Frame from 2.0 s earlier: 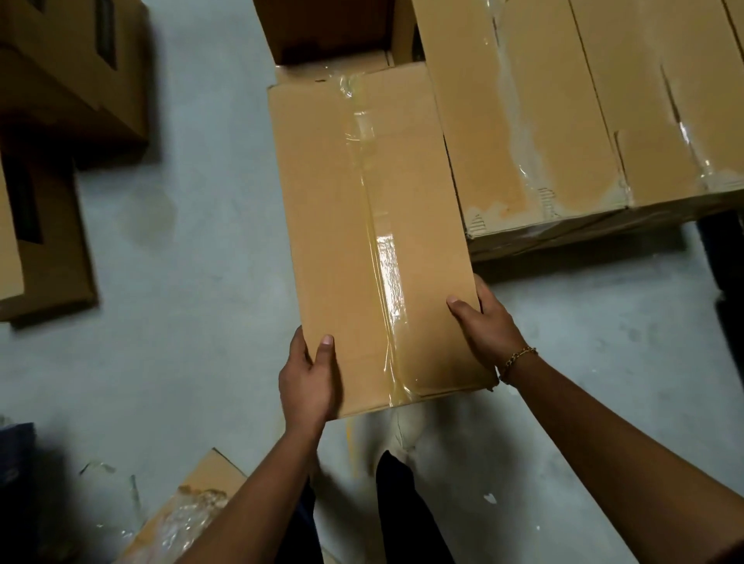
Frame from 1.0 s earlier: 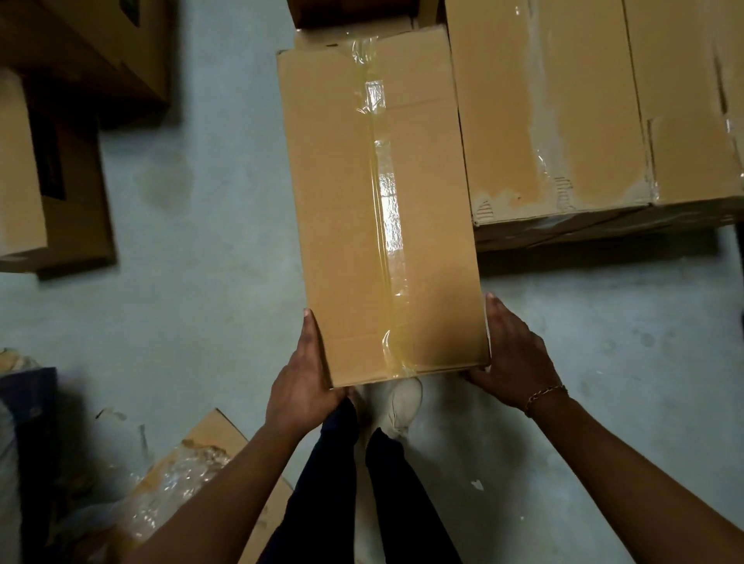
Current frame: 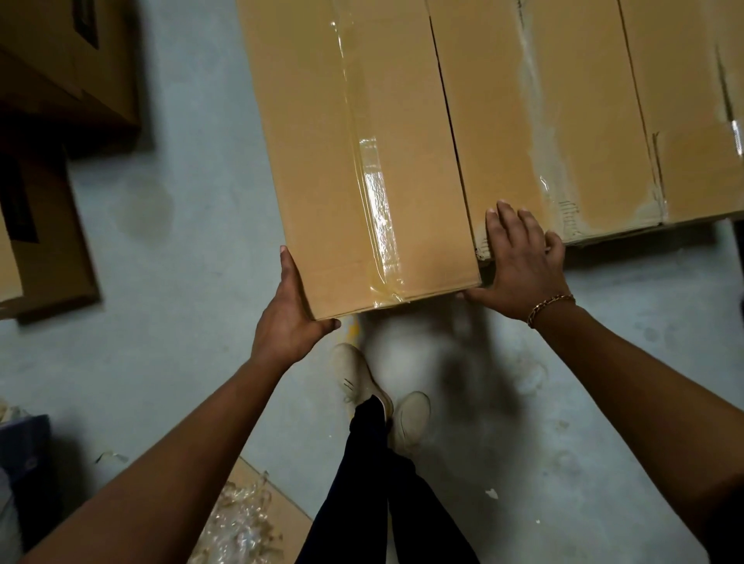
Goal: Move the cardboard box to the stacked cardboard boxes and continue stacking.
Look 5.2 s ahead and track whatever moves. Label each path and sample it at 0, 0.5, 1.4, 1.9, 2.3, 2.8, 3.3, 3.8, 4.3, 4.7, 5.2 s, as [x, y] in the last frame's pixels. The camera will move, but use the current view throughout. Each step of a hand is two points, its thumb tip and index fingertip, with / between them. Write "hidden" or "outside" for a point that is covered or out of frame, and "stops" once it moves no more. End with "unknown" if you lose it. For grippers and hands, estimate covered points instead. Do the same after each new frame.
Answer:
cardboard box with yellowish tape: [363, 140] [358, 124] [365, 111] [319, 113] stops
cardboard box with scuffed corners: [29, 233] [29, 233] [29, 233] [29, 233] [29, 233] [29, 233] [39, 205] [62, 215] outside outside outside
left hand: [340, 321]/[283, 243] [335, 293]/[276, 216] [306, 280]/[252, 236] [107, 286]/[86, 266] outside outside outside outside outside outside unknown
right hand: [456, 296]/[493, 213] [452, 268]/[490, 215] [431, 257]/[471, 201] [208, 219]/[235, 167] outside/[4, 150] outside outside/[16, 228] outside/[13, 235] outside outside unknown

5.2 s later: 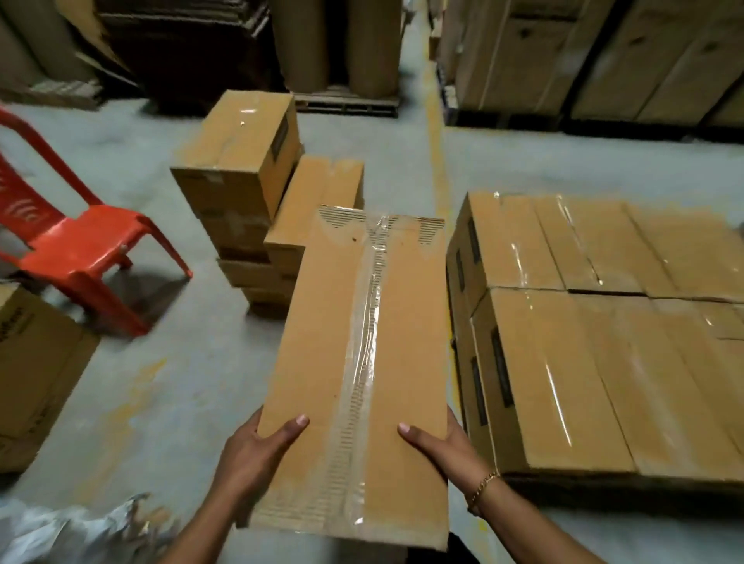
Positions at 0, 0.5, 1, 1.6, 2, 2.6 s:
cardboard box with scuffed corners: [363, 366] [650, 378] outside outside outside outside
left hand: [310, 418]/[294, 413] [671, 416]/[613, 404] outside outside outside outside
right hand: [400, 428]/[419, 401] outside outside outside outside outside

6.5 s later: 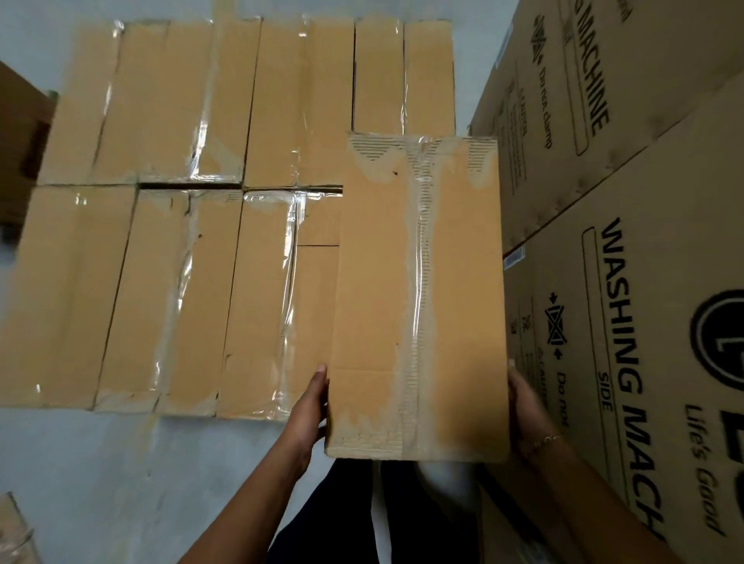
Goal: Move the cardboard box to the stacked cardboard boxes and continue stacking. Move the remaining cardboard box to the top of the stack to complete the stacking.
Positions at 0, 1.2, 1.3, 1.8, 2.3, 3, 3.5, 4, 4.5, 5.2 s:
cardboard box with scuffed corners: [418, 291] [440, 282] stops
left hand: [324, 364]/[345, 376] outside/[56, 503] outside outside outside outside outside outside outside outside
right hand: [504, 359]/[477, 383] [300, 506]/[335, 427] [211, 541]/[246, 451] outside outside outside outside outside outside outside

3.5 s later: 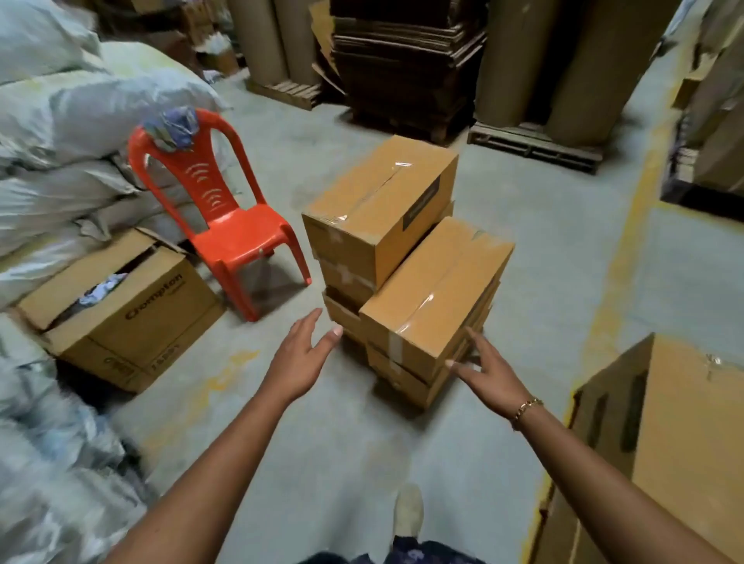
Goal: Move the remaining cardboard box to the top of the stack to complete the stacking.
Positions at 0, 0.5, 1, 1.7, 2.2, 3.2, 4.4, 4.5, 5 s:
cardboard box with clear tape: [381, 200] [381, 200] [390, 201] [420, 202] [510, 345] outside hidden hidden hidden
left hand: [339, 326]/[322, 305] [336, 214]/[326, 214] [331, 195]/[321, 195] [358, 189]/[359, 193] [417, 293]/[430, 291] outside unknown
right hand: [447, 364]/[467, 328] [400, 254]/[419, 244] [381, 217]/[403, 230] [401, 204]/[430, 225] [450, 383]/[480, 398] outside unknown

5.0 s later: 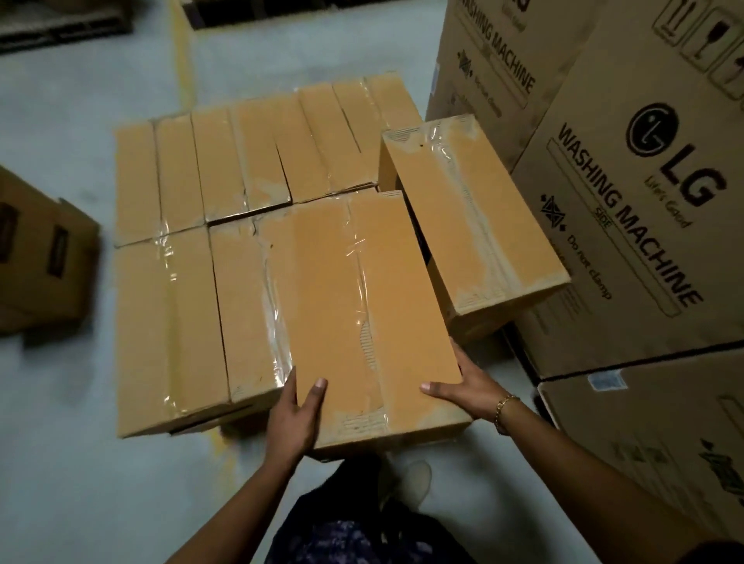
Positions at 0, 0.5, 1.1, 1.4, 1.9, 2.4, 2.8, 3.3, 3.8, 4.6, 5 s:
cardboard box with clear tape: [363, 316] [395, 307] [391, 310] [386, 287] [382, 274] [376, 274] [370, 268] [371, 235] [368, 219] [367, 227] [367, 227]
left hand: [322, 376]/[299, 360] [392, 399]/[339, 365] [395, 451]/[335, 379] [385, 418]/[333, 356] [378, 408]/[330, 355] [372, 413]/[323, 357] [370, 402]/[320, 349] [364, 362]/[320, 311] [357, 342]/[318, 297] [345, 332]/[321, 306] [346, 336]/[322, 307]
right hand: [421, 386]/[445, 336] [450, 398]/[471, 341] [465, 428]/[471, 343] [456, 395]/[465, 322] [459, 398]/[468, 331] [459, 410]/[461, 341] [462, 390]/[460, 331] [440, 341]/[457, 277] [438, 316]/[453, 282] [448, 326]/[442, 294] [448, 326]/[450, 288]

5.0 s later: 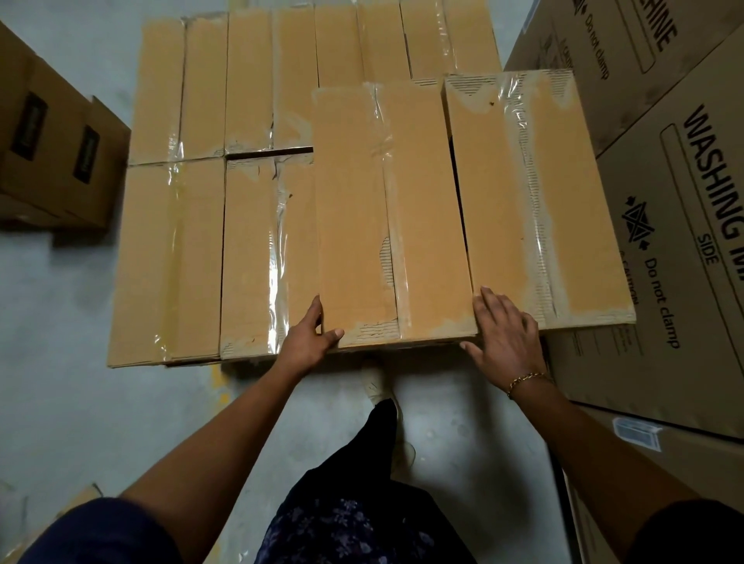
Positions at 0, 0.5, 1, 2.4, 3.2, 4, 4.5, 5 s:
cardboard box with clear tape: [23, 128] [23, 128] [23, 128] [23, 128] [23, 128] outside outside outside
left hand: [342, 328]/[324, 288] [343, 329]/[324, 293] [332, 369]/[311, 326] outside outside outside outside outside
right hand: [465, 345]/[479, 299] [466, 340]/[482, 294] [446, 376]/[460, 330] outside outside outside outside outside

